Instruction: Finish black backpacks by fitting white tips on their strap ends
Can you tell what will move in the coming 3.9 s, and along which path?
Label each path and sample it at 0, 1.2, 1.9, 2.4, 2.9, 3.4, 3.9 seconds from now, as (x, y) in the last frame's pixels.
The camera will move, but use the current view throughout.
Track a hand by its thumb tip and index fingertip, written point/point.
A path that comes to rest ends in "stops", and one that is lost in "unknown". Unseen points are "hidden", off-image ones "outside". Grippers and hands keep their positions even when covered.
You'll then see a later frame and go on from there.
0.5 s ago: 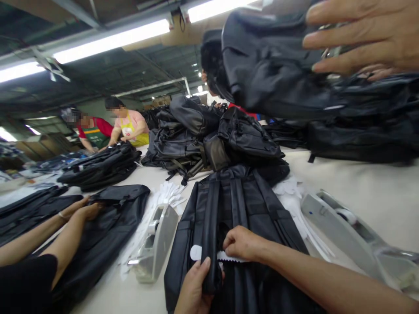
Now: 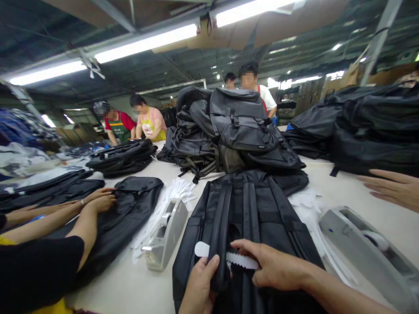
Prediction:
white serrated strap tie: (229, 257) (216, 251) (198, 247) (200, 246) (195, 246) (196, 248) (198, 249)
left hand: (221, 254)/(222, 260) (208, 247)/(211, 251) (201, 257)/(204, 257) (194, 244)/(195, 253) (191, 245)/(192, 246) (193, 250)/(191, 250) (198, 258)/(200, 256)
right hand: (259, 282)/(231, 248) (229, 248)/(221, 254) (204, 252)/(202, 255) (202, 249)/(202, 252) (202, 250)/(201, 254) (203, 253)/(202, 256) (202, 252)/(202, 257)

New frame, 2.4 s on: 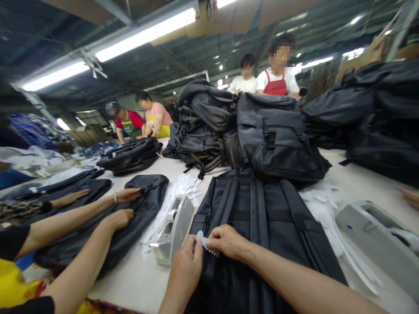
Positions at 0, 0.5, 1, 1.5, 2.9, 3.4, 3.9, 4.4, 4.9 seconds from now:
white serrated strap tie: (206, 243) (202, 243) (203, 245) (205, 247) (206, 250) (205, 252) (206, 251) stops
left hand: (200, 242)/(202, 250) (197, 243)/(198, 243) (199, 248)/(198, 247) (204, 256)/(206, 254) (203, 252)/(203, 258) (202, 244)/(201, 252) (202, 255)/(204, 257) (199, 247)/(200, 251) (197, 239)/(197, 244)
right hand: (209, 247)/(209, 250) (209, 248)/(207, 252) (210, 251)/(209, 254) (209, 250)/(209, 255) (210, 248)/(212, 255) (213, 252)/(213, 256) (215, 251)/(214, 255) (213, 249)/(211, 256) (214, 253)/(214, 259)

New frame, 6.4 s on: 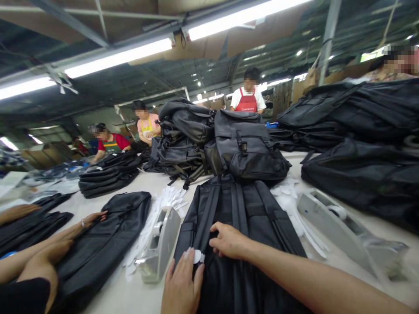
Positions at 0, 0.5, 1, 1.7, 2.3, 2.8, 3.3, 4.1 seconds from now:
black backpack: (237, 246) (237, 252) (236, 258) (245, 253) (241, 247) (237, 241) (238, 240) (240, 241)
white serrated strap tie: (198, 256) (195, 253) (192, 250) stops
left hand: (198, 268)/(197, 252) (201, 270)/(203, 254) outside (236, 244)/(214, 220) (239, 250)/(242, 250) (242, 251)/(246, 245) (239, 258)/(240, 245) (249, 256)/(250, 253)
right hand: (212, 243)/(209, 233) (284, 238)/(276, 233) (257, 277)/(254, 281) (249, 224)/(243, 229) (246, 230)/(239, 229) (256, 265)/(254, 264) (253, 243)/(248, 238) (245, 229)/(247, 227)

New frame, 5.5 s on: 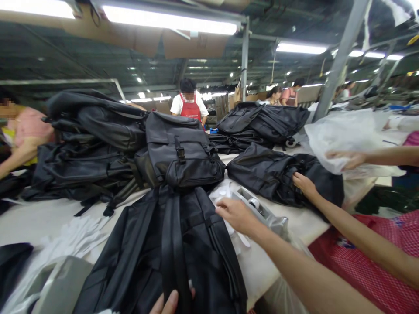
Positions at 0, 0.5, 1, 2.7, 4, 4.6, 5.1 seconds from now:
white serrated strap tie: hidden hidden (203, 244) (196, 247) (206, 256) (203, 258) (198, 259)
right hand: (217, 216)/(215, 216) (248, 232)/(248, 238) (206, 260)/(209, 265) (203, 249)/(201, 244) (212, 249)/(207, 251) (207, 250)/(207, 253) (203, 253)/(204, 254)

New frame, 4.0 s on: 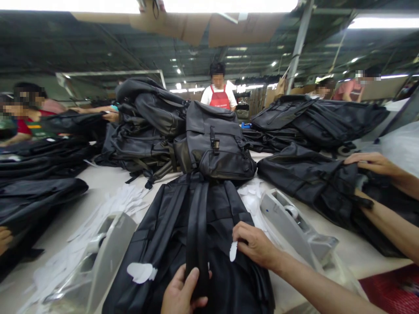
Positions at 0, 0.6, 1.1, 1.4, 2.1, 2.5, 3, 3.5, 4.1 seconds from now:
white serrated strap tie: (234, 249) (231, 249) (226, 249) (223, 248) (217, 253) (218, 254) (208, 261) (202, 266) (200, 267)
left hand: (202, 268)/(197, 263) (204, 267)/(197, 264) (204, 268)/(196, 264) (203, 268)/(196, 265) (198, 266)/(191, 263) (197, 267)/(180, 252) (204, 273)/(209, 270) stops
right hand: (240, 243)/(235, 244) (235, 243)/(235, 245) (232, 245)/(232, 246) (230, 245)/(229, 245) (226, 250)/(230, 254) (227, 255)/(221, 255) (208, 249)/(207, 235) (215, 243)/(199, 233) (221, 232)/(222, 248)

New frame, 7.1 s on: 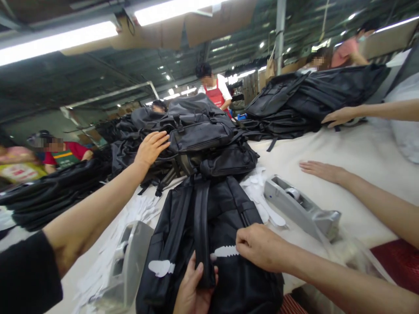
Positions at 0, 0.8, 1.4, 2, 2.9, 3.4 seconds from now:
white serrated strap tie: (228, 251) (227, 238) (218, 254) (191, 252) (217, 258) (191, 263)
left hand: (207, 264)/(200, 249) (207, 261)/(202, 253) (205, 260)/(192, 252) (204, 262)/(204, 255) stops
right hand: (242, 244)/(241, 252) (235, 236)/(236, 237) (217, 254)/(212, 255) (210, 260)/(205, 264) (233, 257)/(216, 243) (226, 260)/(210, 236)

